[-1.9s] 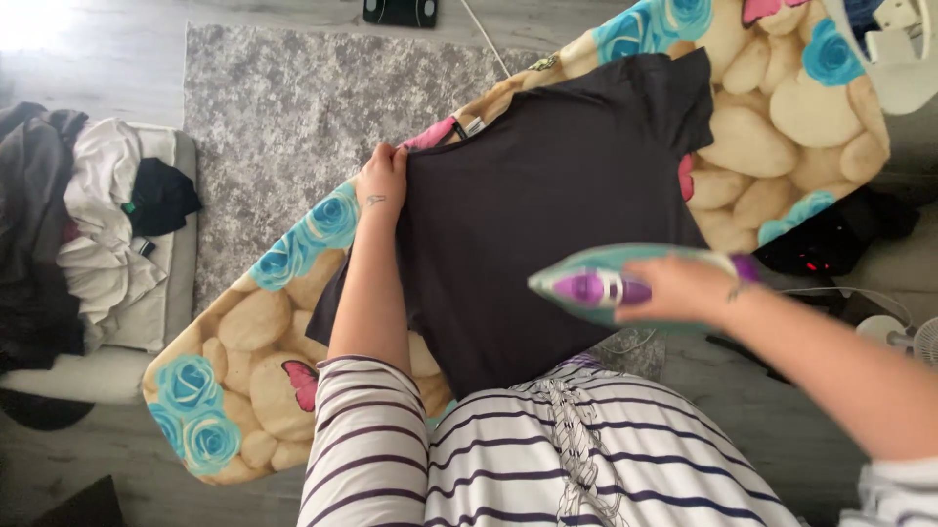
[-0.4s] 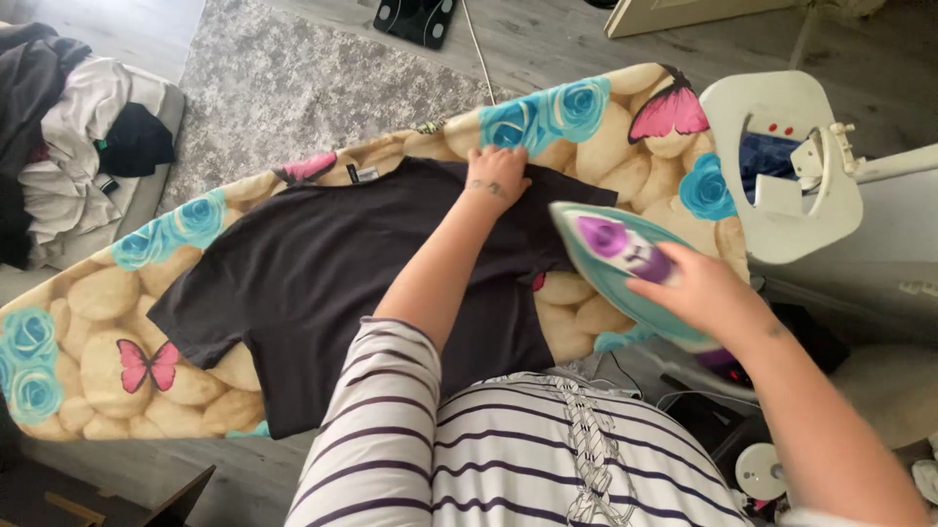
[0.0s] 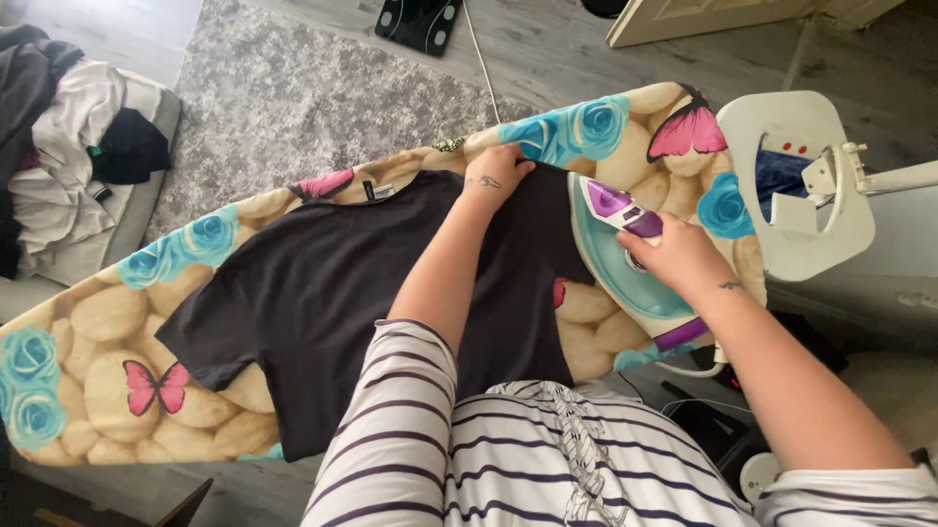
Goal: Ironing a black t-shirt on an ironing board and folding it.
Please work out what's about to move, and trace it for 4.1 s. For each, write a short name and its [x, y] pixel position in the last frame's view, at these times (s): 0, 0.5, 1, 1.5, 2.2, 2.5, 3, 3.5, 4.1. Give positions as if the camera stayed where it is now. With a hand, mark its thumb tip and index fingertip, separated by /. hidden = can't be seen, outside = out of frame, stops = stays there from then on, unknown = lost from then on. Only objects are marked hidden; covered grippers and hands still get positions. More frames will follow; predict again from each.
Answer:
black t-shirt with purple print: [381, 293] [381, 293] [381, 293] [381, 293] [381, 293] [396, 304] [377, 348] [387, 342] outside
teal, white and purple steam iron: [638, 256] [600, 228] [599, 232] [688, 266] [911, 426] outside [707, 438] outside outside
left hand: [532, 164]/[519, 160] [514, 158]/[505, 157] [519, 156]/[511, 155] [518, 157]/[513, 157] [515, 155]/[506, 154] [515, 206]/[513, 194] [414, 445]/[410, 430] [388, 350]/[383, 341] outside
right hand: [617, 240]/[638, 237] [574, 186]/[581, 203] [604, 173]/[586, 205] [640, 200]/[633, 238] [714, 236]/[698, 261] [754, 220]/[759, 221] [692, 275]/[723, 255] [663, 361]/[685, 348] outside

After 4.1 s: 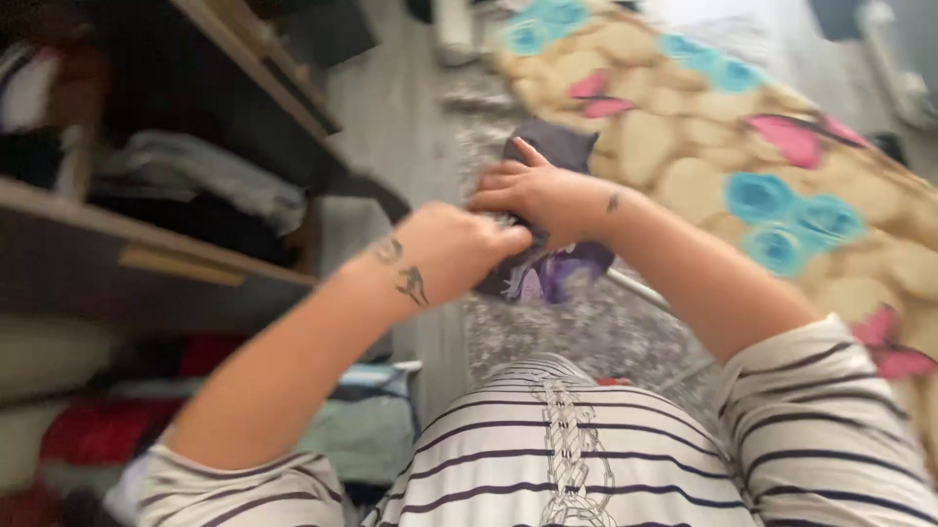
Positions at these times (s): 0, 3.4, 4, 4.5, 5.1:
black t-shirt with purple print: [550, 234] outside [734, 256] [685, 283] [706, 251]
left hand: [487, 255]/[500, 248] outside [616, 291]/[634, 302] [572, 306]/[576, 309] [678, 181]/[666, 182]
right hand: [532, 238]/[476, 197] outside [713, 375]/[704, 340] [688, 416]/[674, 386] [797, 289]/[795, 284]

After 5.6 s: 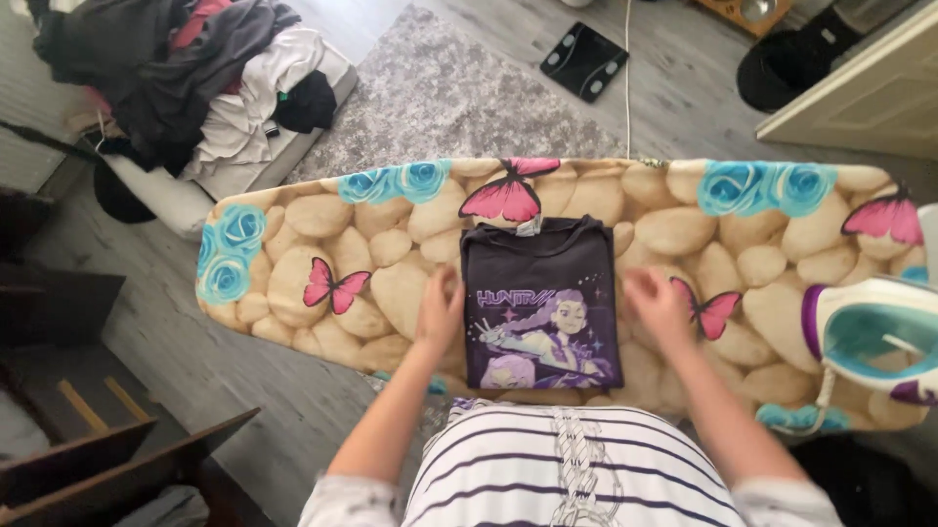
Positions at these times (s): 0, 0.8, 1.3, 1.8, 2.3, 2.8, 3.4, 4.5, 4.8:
black t-shirt with purple print: [539, 305] [539, 305] [539, 305] [530, 296] outside outside outside outside outside
left hand: [462, 287]/[451, 269] [528, 272]/[542, 242] [469, 265]/[464, 231] [477, 246]/[474, 225] [585, 392]/[614, 388] outside outside outside outside
right hand: [623, 287]/[625, 275] [545, 255]/[543, 230] [602, 242]/[626, 214] [580, 238]/[595, 232] outside outside outside outside outside

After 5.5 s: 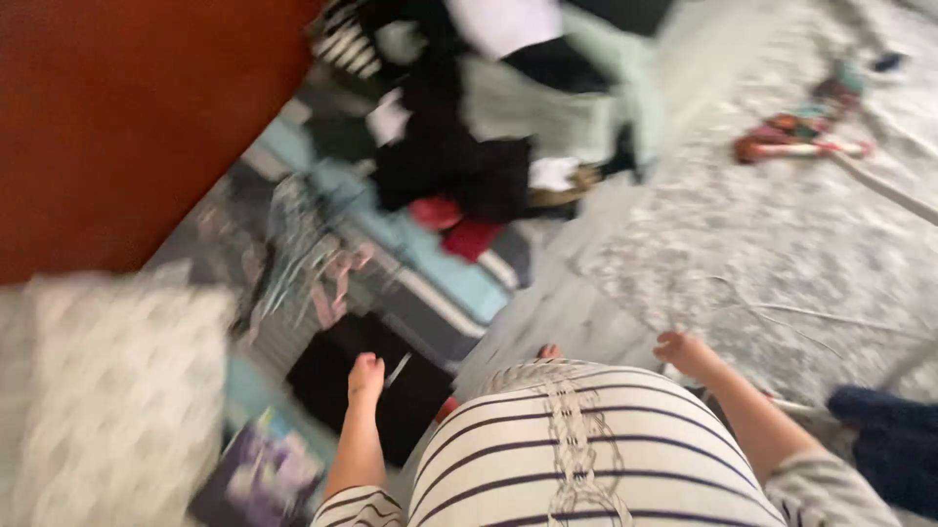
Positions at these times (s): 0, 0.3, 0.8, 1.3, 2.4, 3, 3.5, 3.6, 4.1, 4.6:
teal, white and purple steam iron: outside outside outside outside outside [723, 184] [622, 267] [612, 280] [592, 307] [624, 304]
translucent grey water jug: [694, 441] [694, 441] [694, 441] [694, 441] [694, 441] [694, 441] [679, 451] [672, 449] [662, 450] [707, 439]
left hand: [384, 350]/[376, 349] [543, 264]/[541, 252] [699, 112]/[705, 106] outside outside [874, 339]/[886, 373] [679, 404]/[701, 460] [665, 414]/[693, 471] [651, 419]/[674, 468] [696, 401]/[715, 462]
right hand: [660, 355]/[650, 351] [724, 330]/[727, 322] [934, 258]/[932, 261] outside outside [711, 168]/[698, 160] [626, 245]/[617, 246] [616, 261]/[606, 262] [602, 287]/[590, 289] [637, 284]/[619, 289]

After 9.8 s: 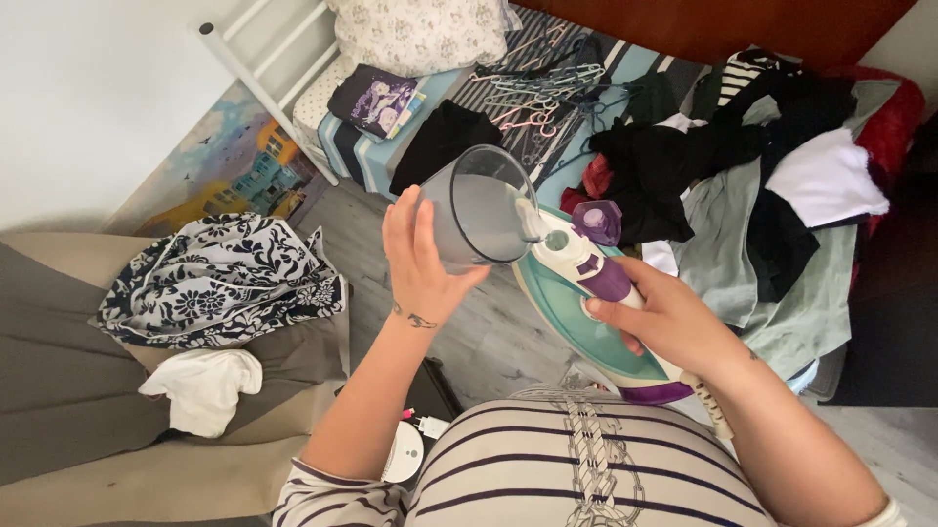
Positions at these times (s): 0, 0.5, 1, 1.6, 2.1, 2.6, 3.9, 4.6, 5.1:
teal, white and purple steam iron: [598, 302] [598, 301] [596, 297] [596, 297] [597, 296] [597, 297] [567, 281] [566, 313] [557, 320]
translucent grey water jug: [476, 206] [479, 205] [479, 202] [479, 200] [475, 195] [475, 193] [444, 213] [407, 376] [409, 384]
left hand: [486, 259]/[427, 203] [488, 258]/[432, 199] [488, 254]/[433, 197] [488, 250]/[436, 193] [484, 246]/[430, 188] [481, 247]/[430, 188] [475, 263]/[387, 217] [433, 377]/[388, 389] [432, 380]/[393, 400]
right hand: [586, 308]/[587, 281] [587, 306]/[587, 272] [585, 303]/[585, 271] [585, 304]/[585, 271] [585, 303]/[587, 275] [585, 302]/[585, 273] [582, 298]/[579, 275] [591, 292]/[578, 302] [586, 303]/[568, 312]

